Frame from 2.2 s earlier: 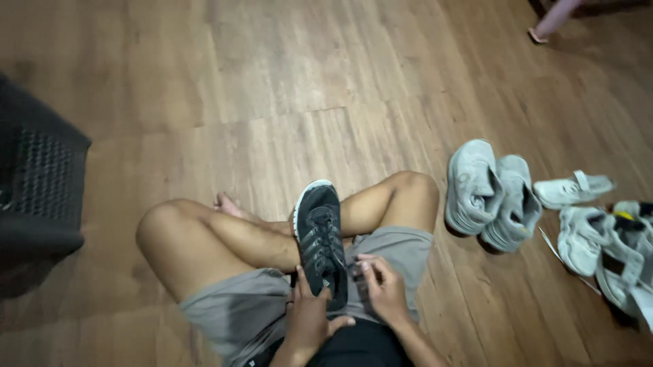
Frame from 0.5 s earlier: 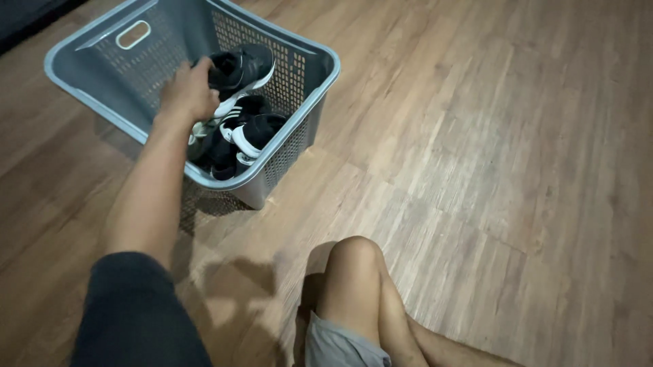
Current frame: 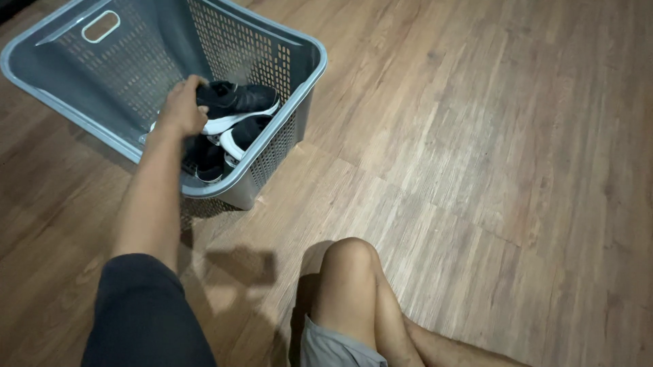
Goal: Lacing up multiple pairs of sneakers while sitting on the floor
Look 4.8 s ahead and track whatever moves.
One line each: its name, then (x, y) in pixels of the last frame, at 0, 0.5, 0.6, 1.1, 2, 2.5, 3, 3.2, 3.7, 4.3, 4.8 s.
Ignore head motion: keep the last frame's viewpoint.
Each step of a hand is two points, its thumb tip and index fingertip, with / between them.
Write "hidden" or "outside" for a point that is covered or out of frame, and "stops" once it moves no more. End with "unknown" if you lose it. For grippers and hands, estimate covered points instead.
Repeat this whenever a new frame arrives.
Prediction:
black sneaker with white sole: (233, 105) (277, 138) (277, 138) hidden hidden hidden hidden hidden hidden hidden hidden
light grey sneaker: outside outside outside outside (621, 321) (482, 259) (461, 265) (454, 262) (418, 237) (398, 218) (398, 218)
light grey sneaker: outside outside outside outside outside (597, 308) (630, 337) (593, 328) (578, 322) (553, 324) (523, 308)
left hand: (207, 107)/(202, 82) (233, 116)/(214, 80) (249, 130)/(231, 93) (276, 284)/(264, 247) (315, 298)/(309, 291) (372, 299)/(365, 290) (413, 301)/(413, 287) (456, 325)/(446, 294) (404, 272)/(397, 253) (447, 297)/(441, 272) (456, 320)/(444, 301)

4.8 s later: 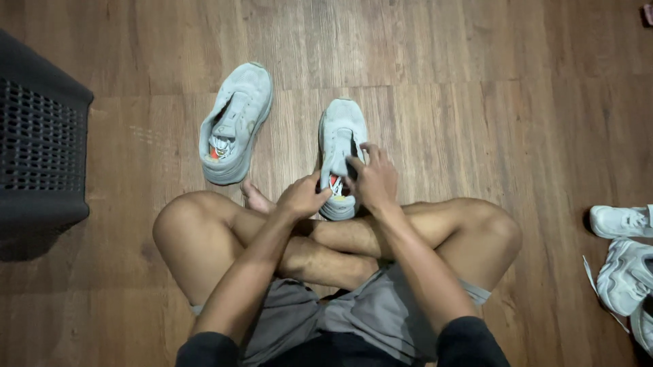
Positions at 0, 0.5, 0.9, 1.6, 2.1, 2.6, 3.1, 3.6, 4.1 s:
light grey sneaker: (342, 157) (343, 155) (348, 155) (346, 156) (343, 163) (347, 262) (352, 277) (363, 327) (363, 327)
white shoelace: (338, 187) (338, 187) (339, 166) (368, 188) outside outside outside outside outside
left hand: (334, 190)/(325, 178) (334, 190)/(321, 159) (338, 185)/(324, 155) (339, 187)/(323, 162) (324, 178)/(322, 151) (328, 287)/(320, 249) (335, 298)/(320, 265) (369, 296)/(366, 268) (185, 246)/(203, 250)
right hand: (348, 178)/(349, 160) (367, 146)/(363, 142) (342, 184)/(349, 160) (384, 172)/(386, 174) outside (573, 280)/(576, 277) (500, 274)/(480, 263) (375, 291)/(368, 260) (427, 261)/(439, 266)

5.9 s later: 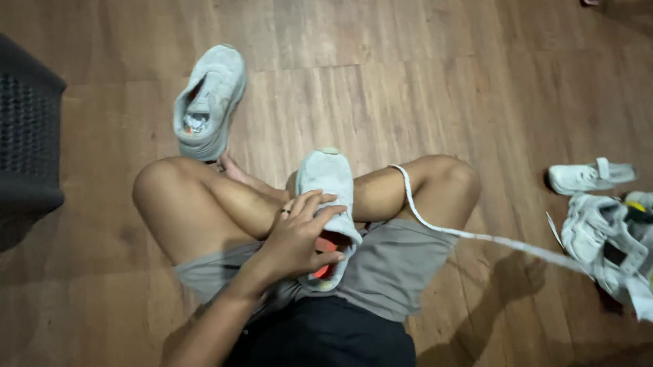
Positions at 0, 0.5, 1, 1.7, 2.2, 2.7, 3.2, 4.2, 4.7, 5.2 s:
white shoelace: hidden (409, 198) (423, 189) (530, 185) (456, 214) (446, 209) (451, 213) stops
left hand: (341, 262)/(345, 212) (337, 247)/(341, 216) (333, 244)/(338, 215) (333, 249)/(338, 231) (323, 270)/(328, 256) (343, 227)/(328, 218) (341, 220)/(333, 212) (333, 214)/(333, 206) stops

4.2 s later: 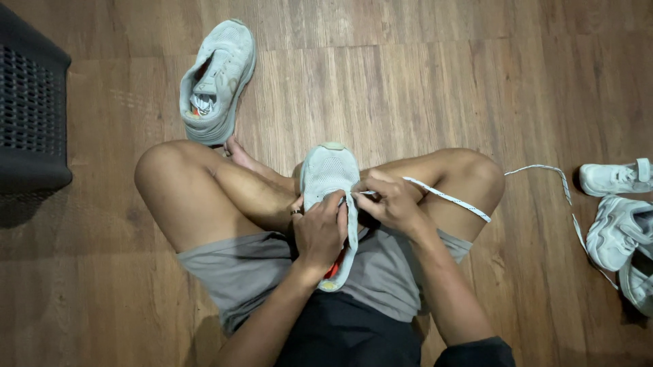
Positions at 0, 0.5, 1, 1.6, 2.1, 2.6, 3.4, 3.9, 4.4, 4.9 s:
white shoelace: (467, 207) (469, 206) (472, 208) (471, 206) (468, 204) (451, 216) (440, 225) (377, 212) (353, 218) (328, 224)
left hand: (343, 204)/(344, 195) (341, 203)/(342, 194) (342, 202)/(342, 193) (338, 202)/(337, 193) (338, 205)/(334, 204) (321, 223)/(317, 217) (307, 238)/(309, 235) (148, 237)/(148, 239) unknown
right hand: (352, 194)/(353, 191) (355, 191)/(354, 193) (352, 194)/(351, 193) (350, 195)/(351, 195) (351, 221)/(353, 200) (355, 218)/(350, 198) (348, 232)/(358, 221) (363, 230)/(385, 230) (361, 231)/(386, 219) (360, 231)/(370, 221)

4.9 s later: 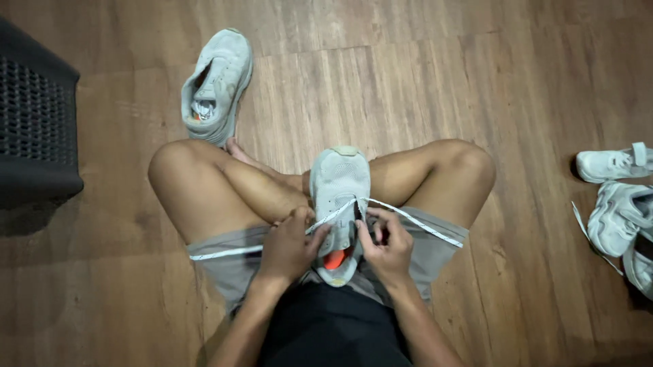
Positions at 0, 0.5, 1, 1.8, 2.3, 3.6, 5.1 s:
white shoelace: (329, 217) (303, 231) (313, 233) (405, 226) (428, 235) (410, 227) (402, 227)
left hand: (328, 228)/(313, 216) (224, 243)/(220, 265) (134, 256)/(146, 272) (320, 218)/(318, 218) (352, 232)/(345, 232) (326, 209)/(325, 199) (339, 215)/(322, 202)
right hand: (359, 222)/(368, 212) (308, 231)/(315, 231) (393, 218)/(382, 209) (462, 243)/(469, 221) (355, 235)/(350, 228) (332, 202)/(335, 199) (335, 201)/(335, 203)

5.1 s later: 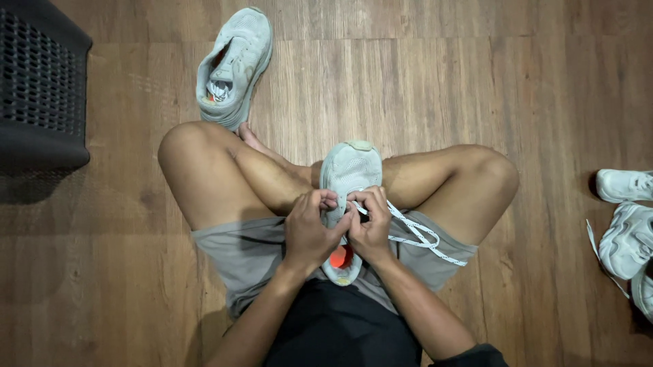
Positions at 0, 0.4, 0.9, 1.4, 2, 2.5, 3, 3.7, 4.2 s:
white shoelace: (415, 232) (415, 233) (415, 234) (413, 232) (424, 233) (337, 201) (287, 214) (341, 202) (340, 204)
left hand: (351, 214)/(334, 199) (351, 211)/(335, 197) (348, 210)/(335, 195) (348, 211)/(334, 197) (333, 190)/(329, 195) (147, 226)/(155, 227) (55, 308)/(62, 322) (338, 198)/(331, 196) (333, 198)/(326, 203)
right hand: (348, 199)/(347, 201) (348, 197)/(348, 196) (349, 193)/(350, 191) (349, 193)/(347, 193) (372, 178)/(370, 177) (359, 153)/(363, 141) (353, 152)/(356, 143) (343, 200)/(351, 187) (340, 205)/(345, 200)

